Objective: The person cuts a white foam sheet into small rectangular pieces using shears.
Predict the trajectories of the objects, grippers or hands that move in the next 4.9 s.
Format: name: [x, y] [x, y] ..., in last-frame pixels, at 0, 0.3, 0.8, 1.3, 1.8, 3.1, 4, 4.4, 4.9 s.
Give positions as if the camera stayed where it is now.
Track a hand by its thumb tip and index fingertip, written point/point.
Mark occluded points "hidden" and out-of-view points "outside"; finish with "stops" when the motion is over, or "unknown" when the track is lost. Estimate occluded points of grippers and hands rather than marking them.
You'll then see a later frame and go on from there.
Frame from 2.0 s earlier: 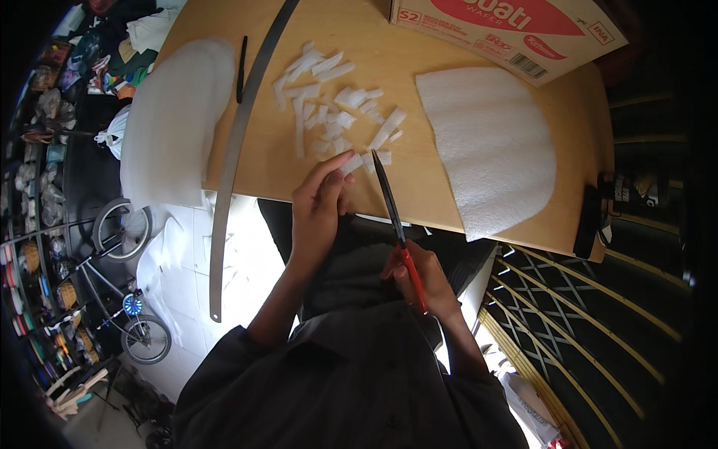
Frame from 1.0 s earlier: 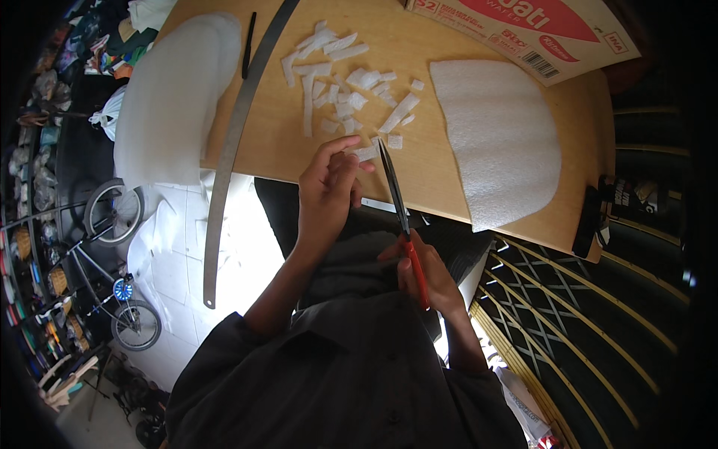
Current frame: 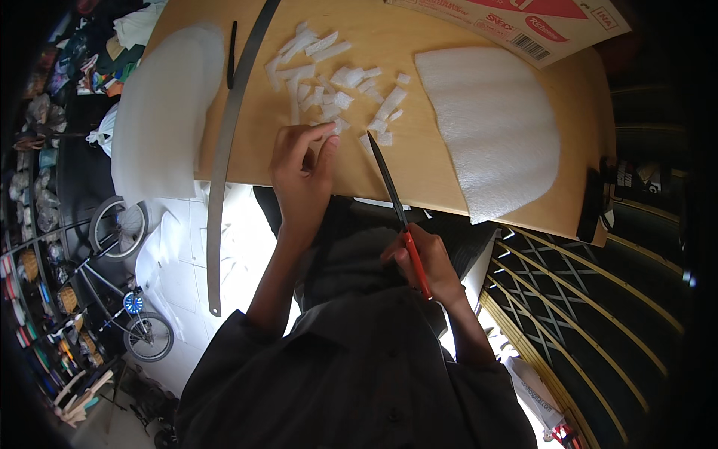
red-handled shears: [404, 224] [410, 227] [410, 225] [390, 233] [393, 229] stops
wide white foam strip: [389, 106] [389, 106] [384, 92] [363, 123] [384, 155] [359, 142] [377, 167] [359, 173] hidden
left hand: [336, 144]/[332, 129] [340, 115]/[337, 100] [369, 105]/[362, 100] [336, 133]/[336, 130] [357, 171]/[356, 164] [344, 150]/[331, 141] [360, 178]/[357, 182] [352, 179]/[349, 177] [337, 119]/[331, 100]
right hand: [395, 248]/[399, 250] [403, 256]/[402, 254] [394, 257]/[408, 247] [374, 270]/[390, 251] [378, 256]/[389, 253] [391, 265]/[402, 255] [388, 273]/[401, 255] [387, 264]/[390, 263] [385, 266]/[399, 254]

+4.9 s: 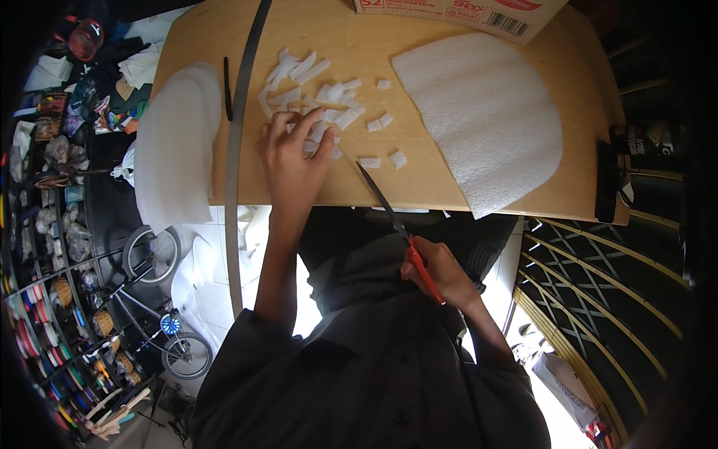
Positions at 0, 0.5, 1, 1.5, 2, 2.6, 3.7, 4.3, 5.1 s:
red-handled shears: [405, 235] [413, 233] [414, 233] [409, 232] [409, 229] [445, 223] [452, 211] [397, 234] [395, 235]
short white foam strip: [348, 117] [348, 117] [342, 120] [375, 169] [368, 174] hidden hidden hidden hidden
long white foam strip: [288, 129] [288, 129] [288, 129] [288, 129] [288, 129] [288, 129] [280, 123] [335, 151] [352, 172]
left hand: [329, 134]/[320, 117] [346, 132]/[343, 113] [337, 122]/[337, 117] [367, 171]/[364, 169] [363, 171]/[359, 169] [398, 156]/[398, 113] [286, 142]/[274, 133] [326, 172]/[316, 158] [349, 191]/[345, 184]
right hand: [395, 270]/[409, 257] [401, 270]/[417, 255] [402, 270]/[416, 253] [398, 263]/[407, 256] [403, 247]/[408, 260] [440, 251]/[435, 257] [450, 242]/[438, 245] [391, 270]/[402, 254] [389, 260]/[392, 258]

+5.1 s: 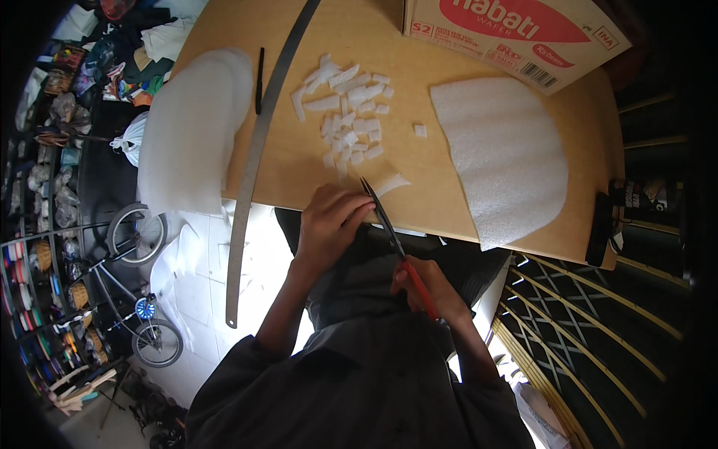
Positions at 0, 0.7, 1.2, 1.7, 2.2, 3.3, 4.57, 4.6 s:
red-handled shears: [402, 256] [417, 263] [434, 259] [429, 257] [434, 257] [420, 255] [432, 240] [429, 240]
long white foam strip: [381, 191] [388, 180] [389, 178] [393, 179] [398, 180] [396, 189] hidden hidden
left hand: [369, 207]/[367, 200] [377, 184]/[372, 173] [384, 191]/[380, 171] [389, 195]/[385, 176] [392, 189]/[393, 177] [382, 201]/[382, 191] [297, 109]/[291, 97] [297, 109]/[292, 98]
right hand: [393, 279]/[395, 277] [408, 292]/[412, 286] [433, 287]/[428, 288] [421, 285]/[426, 282] [431, 275]/[428, 289] [415, 271]/[420, 294] [426, 259]/[422, 277] [424, 259]/[420, 276]

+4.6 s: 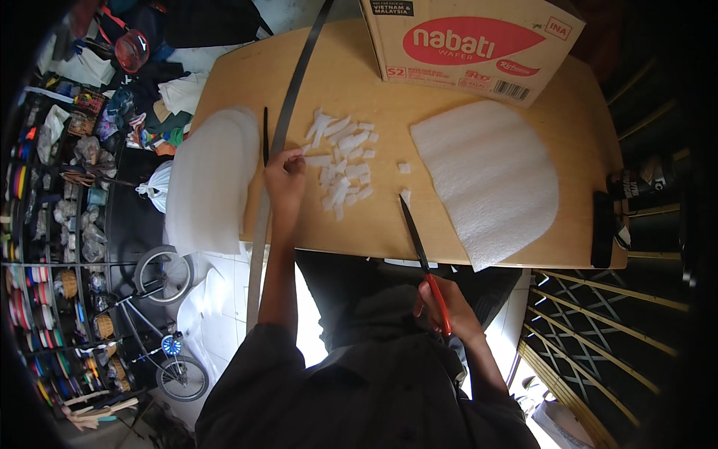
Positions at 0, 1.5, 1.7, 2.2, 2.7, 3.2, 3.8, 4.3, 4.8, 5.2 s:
red-handled shears: [425, 267] [407, 277] [407, 278] [405, 282] [407, 278] [408, 281] [409, 276] [452, 305] [503, 324] [500, 338]
bent white foam strip: [305, 149] [380, 227] [372, 229] [368, 210] [363, 218] [365, 217] hidden hidden hidden hidden
left hand: [301, 160]/[296, 151] [380, 233]/[380, 232] [373, 232]/[373, 232] [360, 217]/[360, 214] [359, 221]/[355, 218] [365, 218]/[360, 224] [362, 218]/[353, 220] [408, 214]/[411, 204] [413, 217]/[420, 203] [463, 266]/[472, 247]
right hand: [419, 285]/[421, 302] [400, 295]/[407, 306] [401, 296]/[404, 306] [398, 310]/[404, 306] [398, 302]/[405, 308] [401, 309]/[408, 302] [401, 289]/[411, 308] [449, 328]/[445, 322] [501, 349]/[484, 341] [496, 358]/[485, 350]

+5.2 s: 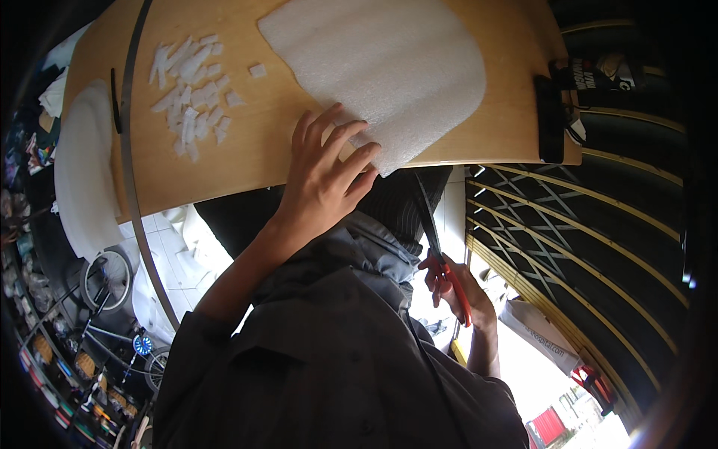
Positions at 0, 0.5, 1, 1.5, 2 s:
red-handled shears: [438, 254] [410, 238] [390, 244] [386, 242] [383, 241]
rounded white foam sheet: [381, 72] [391, 82] [384, 85] [380, 84] [377, 86]
left hand: [368, 174]/[374, 148] [345, 177]/[359, 165] [348, 170]/[346, 183] [344, 170]/[340, 188] [344, 175]/[335, 194]
right hand: [437, 283]/[423, 268] [415, 266]/[399, 269] [394, 273]/[383, 275] [381, 270]/[389, 282] [381, 280]/[382, 278]

